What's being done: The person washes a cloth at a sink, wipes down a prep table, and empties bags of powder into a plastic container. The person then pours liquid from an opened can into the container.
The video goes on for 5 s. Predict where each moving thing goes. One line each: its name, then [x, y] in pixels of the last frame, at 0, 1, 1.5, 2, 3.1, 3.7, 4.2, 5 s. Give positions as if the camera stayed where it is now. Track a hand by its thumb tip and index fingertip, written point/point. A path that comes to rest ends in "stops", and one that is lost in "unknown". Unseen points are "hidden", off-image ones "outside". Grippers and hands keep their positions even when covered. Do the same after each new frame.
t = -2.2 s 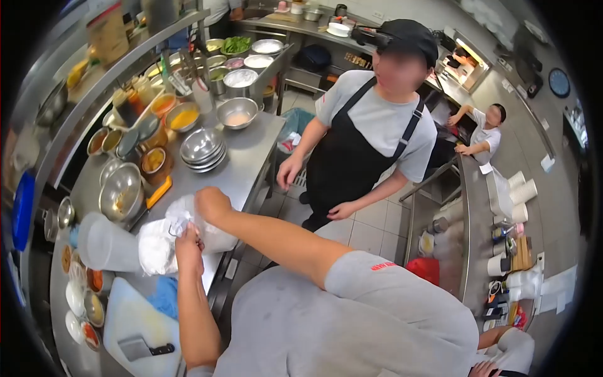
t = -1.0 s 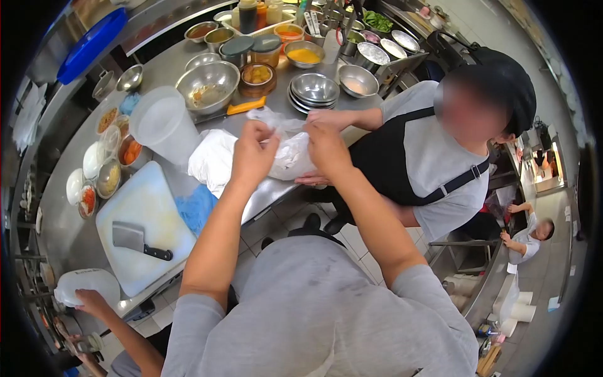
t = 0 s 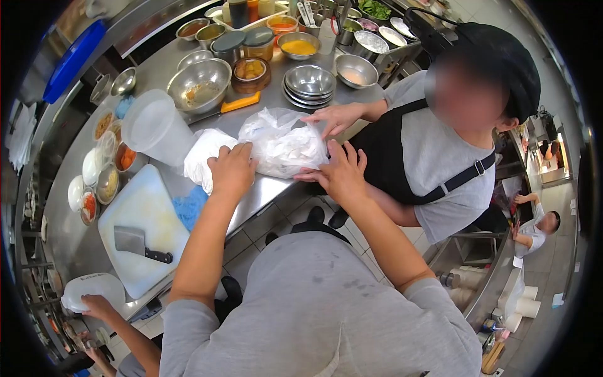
translucent plastic carrier bag: [285, 144] [292, 143] [304, 152] [287, 147] [294, 152] [283, 148] [283, 131] [298, 137]
powder bag with black writing: hidden hidden hidden hidden hidden [287, 137] [287, 137] [328, 137]
left hand: [255, 161]/[249, 144] [281, 149]/[273, 139] [294, 108]/[290, 112] [257, 139]/[256, 139] [284, 141]/[276, 134] [256, 147]/[254, 138] [269, 134]/[271, 124] [271, 125]/[268, 118]
right hand: [320, 174]/[324, 168] [315, 185]/[322, 174] [329, 174]/[327, 170] [316, 179]/[316, 173] [276, 141]/[270, 134] [315, 141]/[304, 132] [321, 143]/[322, 123] [348, 112]/[343, 106]

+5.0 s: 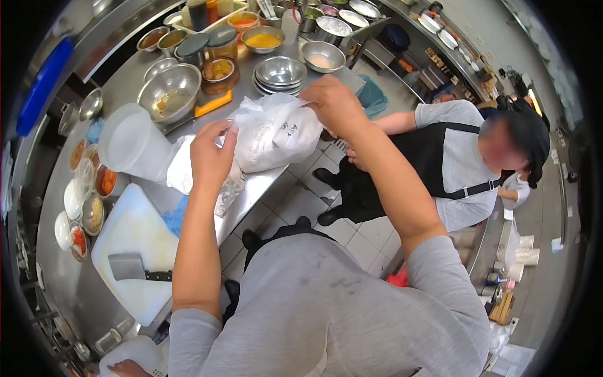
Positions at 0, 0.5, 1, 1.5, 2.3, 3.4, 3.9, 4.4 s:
translucent plastic carrier bag: [262, 137] [229, 136] stops
powder bag with black writing: [292, 130] [276, 119] [265, 105] [156, 101] [118, 131] [129, 136] [103, 129] [119, 131]
left hand: [235, 128]/[230, 121] [238, 123]/[259, 121] [228, 113]/[269, 98] [125, 126]/[166, 89] [120, 117]/[103, 108] [110, 114]/[112, 112] [63, 126]/[65, 120] [88, 101]/[93, 99]
right hand: [308, 102]/[303, 96] [282, 73]/[279, 62] [257, 47]/[253, 36] [118, 45]/[124, 28] [128, 146]/[139, 142] [150, 168]/[137, 157] [195, 191]/[186, 179] [128, 162]/[135, 122]

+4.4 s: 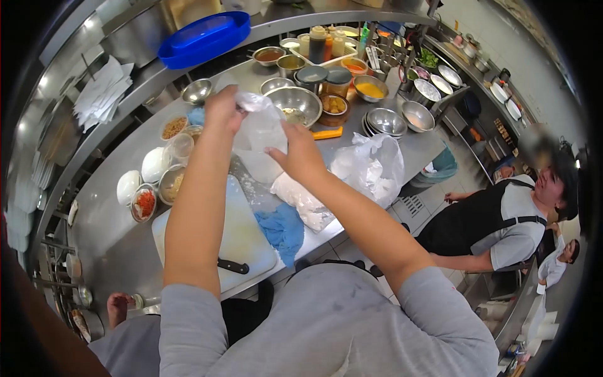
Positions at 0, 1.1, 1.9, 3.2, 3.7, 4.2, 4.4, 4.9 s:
translucent plastic carrier bag: [369, 170] [369, 170] [369, 170] [369, 170] [399, 138] [383, 154] [384, 149] [387, 154]
powder bag with black writing: [256, 123] [245, 118] [253, 106] [458, 122] hidden hidden hidden hidden
left hand: [237, 83]/[239, 83] [220, 116]/[226, 114] [243, 137]/[235, 127] [278, 186]/[281, 186] [383, 156]/[381, 149] [356, 166]/[351, 160] [366, 164]/[363, 158] [362, 152]/[358, 150]
right hand: [268, 151]/[285, 121] [261, 109]/[260, 111] [271, 110]/[274, 95] [466, 121]/[468, 127] [401, 162]/[401, 152] [393, 177]/[384, 165] [381, 177]/[375, 174] [390, 166]/[387, 167]

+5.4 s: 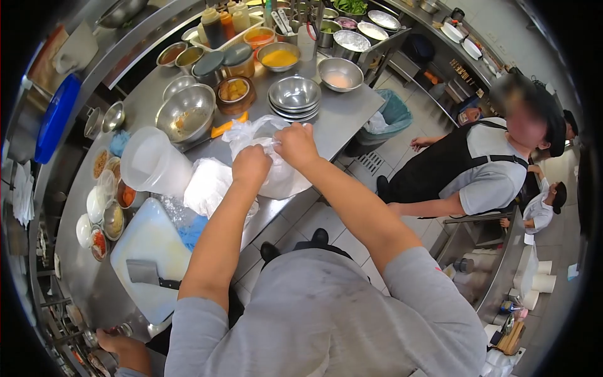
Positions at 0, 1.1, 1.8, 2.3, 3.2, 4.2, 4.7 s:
translucent plastic carrier bag: [271, 156] [280, 158] [282, 157] [279, 157] [281, 148] [257, 157] [272, 153]
clear bag of white powder: [280, 168] [290, 163] [288, 165] [281, 166] [290, 144] [291, 152] [316, 156]
left hand: [268, 154]/[260, 152] [281, 159]/[277, 156] [271, 153]/[275, 150] [267, 148]/[268, 140] [273, 164]/[262, 148] [282, 184]/[280, 172] [202, 186]/[190, 171]
right hand: [277, 146]/[278, 142] [304, 134]/[308, 130] [292, 147]/[293, 137] [289, 143]/[285, 140] [297, 119]/[294, 113] [294, 128]/[296, 117] [326, 126]/[324, 121]

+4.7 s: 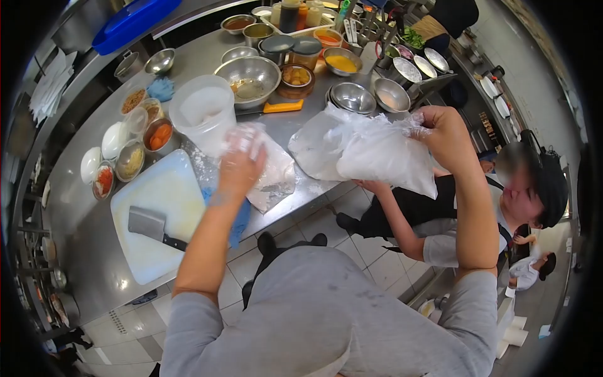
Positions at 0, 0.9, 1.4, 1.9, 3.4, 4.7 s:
clear bag of white powder: [386, 153] [413, 185] [429, 190] [426, 179] [349, 167] [349, 143]
translucent plastic tub: [204, 115] [250, 115] [327, 176] [328, 155] [332, 167] [332, 167]
left hand: [265, 148]/[257, 129] [246, 178]/[256, 166] [323, 227]/[338, 216] [338, 205]/[338, 174] [358, 126]/[355, 125] [361, 100]/[337, 102]
right hand: [411, 130]/[409, 126] [433, 168]/[434, 163] [447, 170]/[446, 164] [447, 148]/[445, 136] [382, 159]/[378, 150] [381, 133]/[383, 129]

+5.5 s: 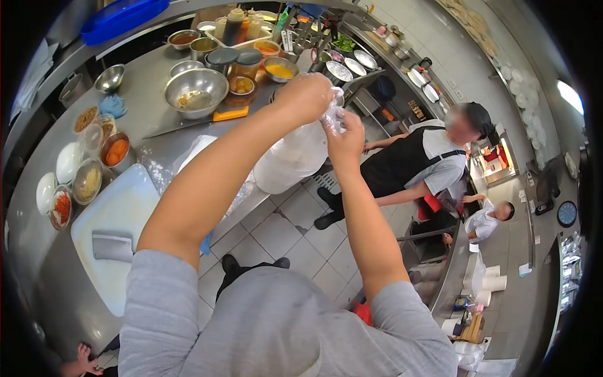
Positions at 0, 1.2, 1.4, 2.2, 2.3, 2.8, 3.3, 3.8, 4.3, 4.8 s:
clear bag of white powder: [309, 134] [287, 125] [245, 98] [196, 99] [182, 109] [161, 167] [339, 128] [344, 137] stops
translucent plastic tub: [287, 162] [287, 162] [287, 162] [287, 162] [287, 162] [287, 162] [287, 162] [287, 162] [283, 159] [292, 129]
left hand: [332, 90]/[319, 97] [296, 123]/[290, 104] [280, 113]/[274, 97] [303, 120]/[289, 111] [297, 123]/[282, 115] [266, 144]/[264, 135] [384, 126]/[373, 129] [314, 203]/[316, 209] [307, 163]/[305, 171] [306, 130]/[306, 143]
right hand: [321, 118]/[336, 108] [322, 125]/[328, 124] [360, 171]/[366, 161] [399, 235]/[402, 234] [400, 225]/[402, 224] [409, 245]/[410, 247] [418, 187]/[421, 189] [408, 195]/[410, 196] [395, 187]/[397, 187] [386, 194]/[387, 192]

